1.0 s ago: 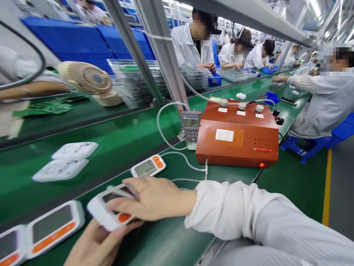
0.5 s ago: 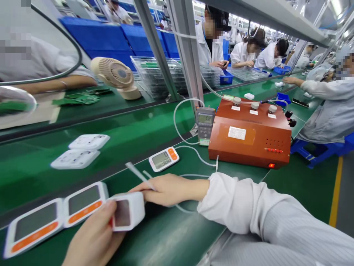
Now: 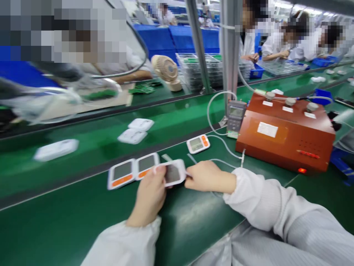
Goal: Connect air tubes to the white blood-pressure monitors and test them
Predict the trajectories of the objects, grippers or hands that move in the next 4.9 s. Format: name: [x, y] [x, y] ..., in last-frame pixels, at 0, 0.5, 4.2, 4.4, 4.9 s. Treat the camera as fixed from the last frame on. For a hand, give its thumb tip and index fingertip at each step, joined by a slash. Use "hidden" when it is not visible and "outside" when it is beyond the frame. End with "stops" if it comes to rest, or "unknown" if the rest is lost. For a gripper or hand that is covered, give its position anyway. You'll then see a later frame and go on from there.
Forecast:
white blood-pressure monitor with orange buttons: [163, 164] [153, 165] [148, 168] stops
white blood-pressure monitor with orange buttons: [147, 166] [147, 166] [110, 163] [132, 137] [139, 126]
white blood-pressure monitor with orange buttons: [122, 174] [122, 174] hidden hidden [119, 132]
thin translucent air tube: [204, 185] [201, 184] [197, 187] [195, 187] [195, 186]
right hand: [182, 183]/[187, 184] [180, 175]/[182, 171] [181, 183]/[179, 179] [180, 182]/[179, 179] [180, 179]/[179, 179]

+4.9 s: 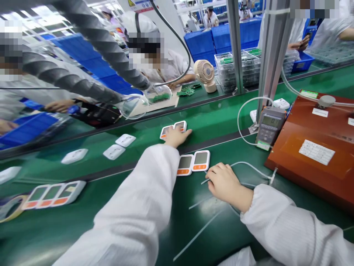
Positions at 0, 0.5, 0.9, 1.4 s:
white blood-pressure monitor with orange buttons: [201, 160] [199, 165] [192, 129] [185, 124]
white blood-pressure monitor with orange buttons: [180, 127] [169, 131] stops
white blood-pressure monitor with orange buttons: [166, 132] [148, 138] stops
thin translucent air tube: [220, 191] [221, 200] stops
left hand: [192, 131]/[183, 128] [206, 169]/[195, 156] [199, 130]/[189, 125] [192, 123]/[182, 120]
right hand: [208, 181]/[208, 181] [204, 198]/[204, 194] stops

